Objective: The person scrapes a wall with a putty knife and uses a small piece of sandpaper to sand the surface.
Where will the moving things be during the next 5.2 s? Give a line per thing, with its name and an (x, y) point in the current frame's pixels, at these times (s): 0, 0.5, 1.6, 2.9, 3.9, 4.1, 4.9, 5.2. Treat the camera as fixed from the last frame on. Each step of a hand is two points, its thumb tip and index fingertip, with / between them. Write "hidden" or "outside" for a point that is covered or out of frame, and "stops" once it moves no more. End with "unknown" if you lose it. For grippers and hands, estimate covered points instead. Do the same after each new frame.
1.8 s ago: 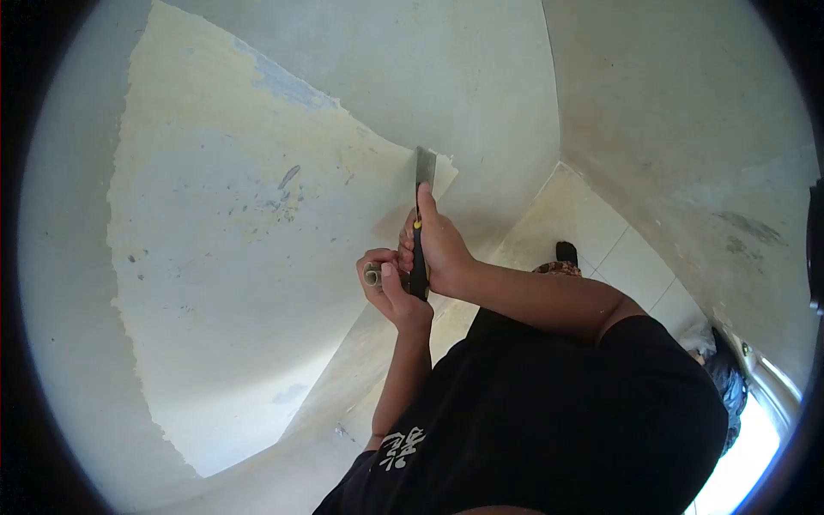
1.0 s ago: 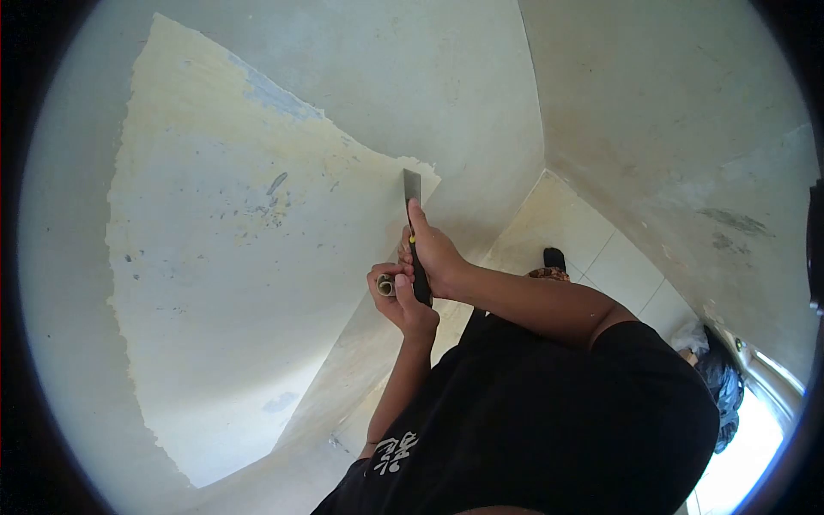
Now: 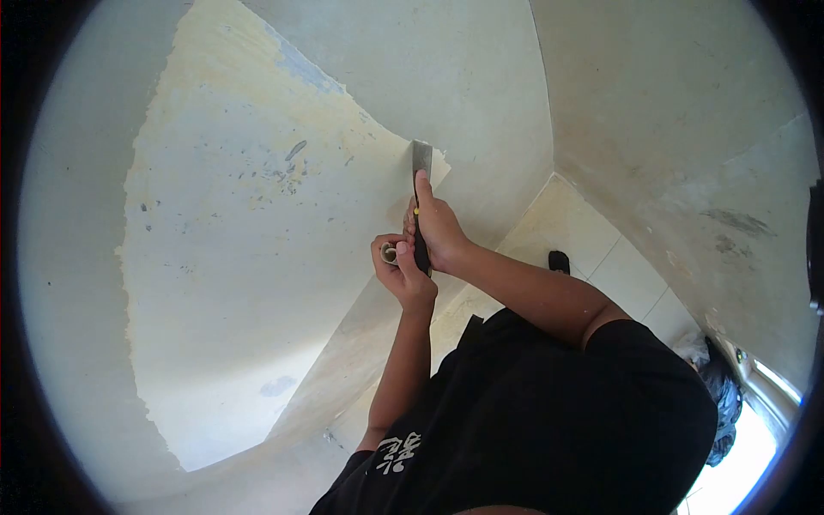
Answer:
putty knife with black and yellow handle: (417, 209) (419, 214) (422, 209) (436, 216) (438, 211) (437, 211) (614, 279) (665, 331)
small roll of sandpaper: (389, 254) (396, 259) (400, 254) (412, 257) (413, 253) (413, 253) hidden hidden
left hand: (399, 242)/(406, 241) (404, 248)/(411, 246) (401, 239)/(416, 239) (415, 239)/(427, 244) (418, 235)/(428, 241) (416, 233)/(426, 241) (453, 344)/(451, 339) (450, 407)/(451, 416)
right hand: (424, 173)/(416, 219) (422, 175)/(418, 224) (423, 172)/(423, 217) (442, 185)/(434, 224) (449, 181)/(439, 220) (446, 179)/(435, 219) (600, 278)/(612, 284) (660, 338)/(662, 344)

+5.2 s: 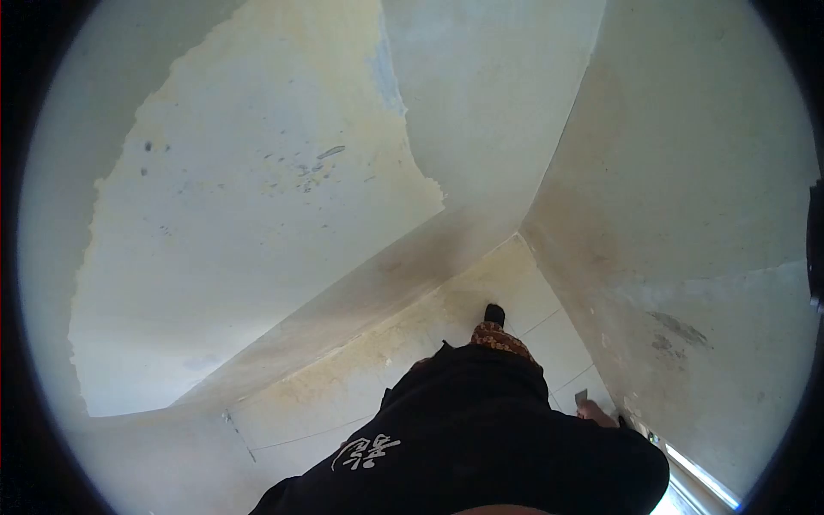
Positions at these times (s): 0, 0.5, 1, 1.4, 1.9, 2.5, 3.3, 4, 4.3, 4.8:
putty knife with black and yellow handle: (585, 403) (459, 226) (442, 214) (439, 209) (437, 217) (431, 201) stops
small roll of sandpaper: hidden (412, 271) (397, 235) (392, 231) (395, 244) (384, 227) (391, 231) (384, 229) stops
left hand: (364, 426)/(363, 434) (433, 261)/(430, 260) (419, 210)/(420, 221) (413, 204)/(414, 215) (414, 214)/(413, 224) (405, 197)/(405, 207) (409, 200)/(407, 210) (405, 201)/(405, 212) stops
right hand: (578, 408)/(579, 413) (456, 221)/(462, 235) (431, 212)/(442, 225) (425, 206)/(434, 221) (425, 214)/(437, 231) (419, 203)/(430, 224) stops

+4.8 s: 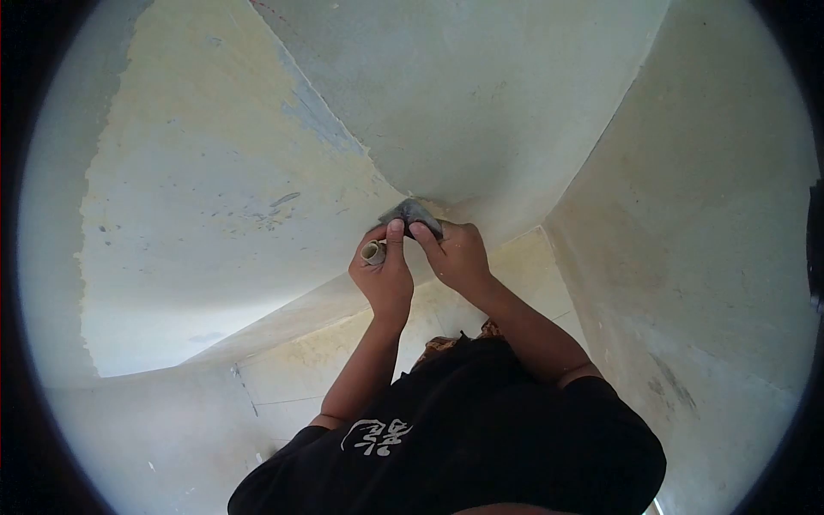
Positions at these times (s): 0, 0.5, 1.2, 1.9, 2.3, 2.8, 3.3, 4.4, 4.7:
putty knife with black and yellow handle: (427, 224) (430, 224) (427, 227) (422, 228) (418, 221) (420, 225) (419, 220) (411, 209) (543, 310)
small roll of sandpaper: (372, 254) (373, 253) (375, 256) (367, 259) (359, 258) (365, 257) (363, 254) (350, 245) hidden
left hand: (392, 222)/(395, 227) (395, 222)/(401, 230) (393, 225)/(398, 232) (385, 226)/(391, 233) (381, 221)/(388, 231) (387, 224)/(389, 231) (385, 219)/(390, 227) (379, 211)/(384, 217) (416, 323)/(407, 318)
right hand: (411, 225)/(428, 236) (416, 225)/(424, 237) (410, 227)/(424, 240) (405, 228)/(420, 240) (401, 223)/(413, 235) (404, 225)/(418, 239) (404, 223)/(418, 239) (400, 213)/(415, 232) (535, 316)/(544, 320)

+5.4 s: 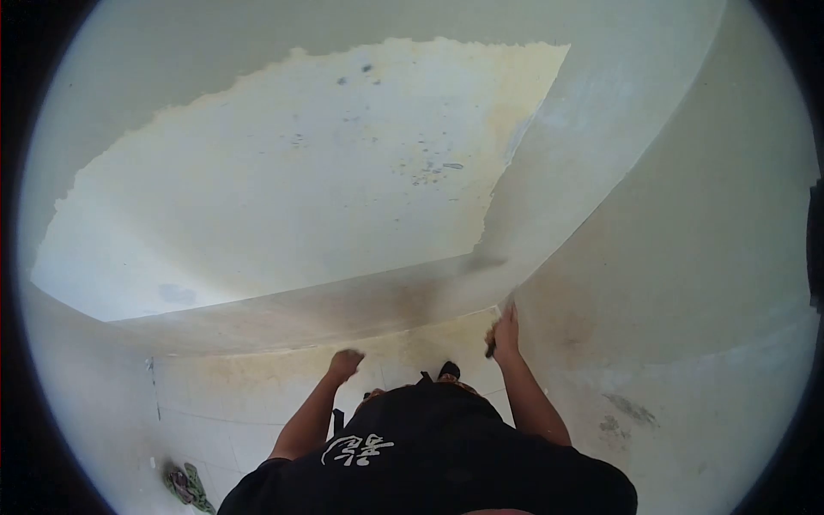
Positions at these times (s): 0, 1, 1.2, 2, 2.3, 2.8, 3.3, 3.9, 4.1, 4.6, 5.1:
putty knife with black and yellow handle: (498, 330) (439, 238) (443, 239) (448, 247) (451, 251) (458, 265) (455, 272) (461, 267) (460, 265) (459, 269) (454, 275)
small roll of sandpaper: hidden (388, 270) (393, 270) (395, 286) (398, 279) (410, 305) (417, 310) (420, 301) (419, 299) (417, 298) (418, 306)
left hand: (362, 362)/(358, 362) (406, 255)/(402, 267) (414, 252)/(407, 265) (415, 269)/(407, 281) (416, 271)/(410, 283) (430, 291)/(423, 297) (434, 301)/(428, 304) stops
right hand: (509, 309)/(505, 306) (446, 227)/(470, 217) (452, 224)/(475, 214) (456, 236)/(468, 228) (464, 236)/(471, 232) (466, 247)/(464, 245) (464, 253)/(463, 251) (467, 249)/(467, 246) (466, 248)/(465, 246) (468, 252)/(467, 249) (467, 257)/(462, 256)

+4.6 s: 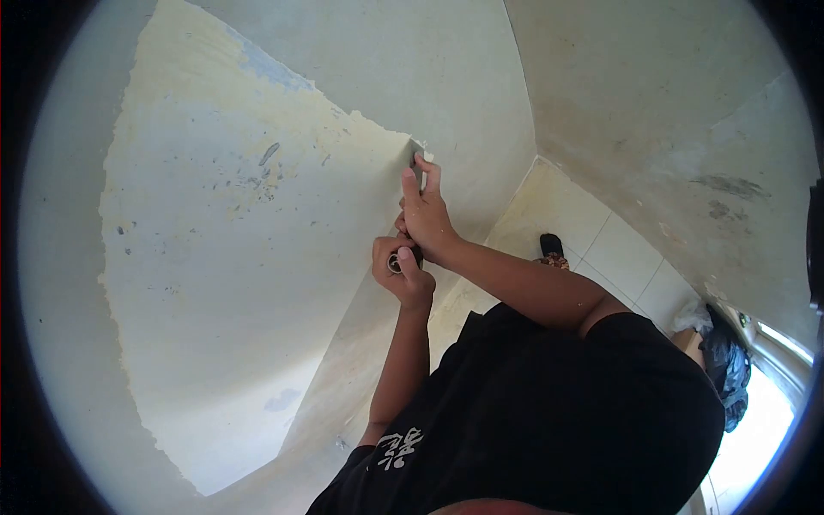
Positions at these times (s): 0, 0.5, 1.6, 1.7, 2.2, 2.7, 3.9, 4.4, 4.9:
putty knife with black and yellow handle: (413, 196) (423, 200) (403, 201) (395, 201) (412, 205) (412, 179) (389, 164) stops
small roll of sandpaper: (395, 263) (410, 262) (408, 266) (397, 269) (414, 272) (412, 251) (429, 225) (431, 211) (428, 205)
left hand: (406, 247)/(413, 246) (417, 245)/(422, 247) (424, 249)/(413, 249) (415, 249)/(407, 249) (427, 246)/(423, 248) (427, 226)/(424, 228) (442, 204)/(439, 207) (444, 193)/(439, 191) (442, 187)/(441, 190)
right hand: (406, 172)/(414, 165) (417, 174)/(422, 171) (384, 181)/(395, 158) (379, 180)/(392, 156) (508, 279)/(495, 276) (715, 290)/(675, 317) (369, 138)/(384, 169) (365, 136)/(388, 165) (367, 142)/(393, 171)

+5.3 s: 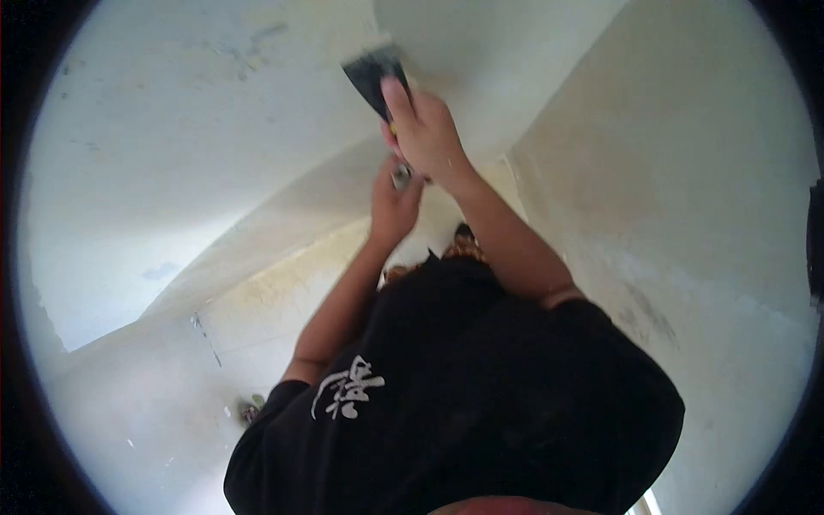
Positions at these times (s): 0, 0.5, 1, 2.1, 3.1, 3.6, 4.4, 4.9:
putty knife with black and yellow handle: (393, 116) (393, 120) (388, 108) (387, 118) (380, 108) (343, 147) (382, 134) (382, 106)
small roll of sandpaper: (402, 176) (402, 183) (405, 169) (402, 178) (398, 176) (348, 197) (350, 186) (324, 200)
left hand: (420, 170)/(415, 161) (421, 171)/(419, 162) (425, 165)/(420, 150) (423, 170)/(416, 151) (422, 164)/(417, 155) (373, 185)/(371, 180) (371, 174)/(385, 180) (341, 182)/(352, 187)
right hand: (387, 83)/(392, 128) (385, 85)/(393, 124) (382, 71)/(393, 111) (376, 82)/(385, 122) (375, 72)/(382, 115) (505, 215)/(514, 195) (393, 109)/(359, 86) (364, 108)/(375, 55)

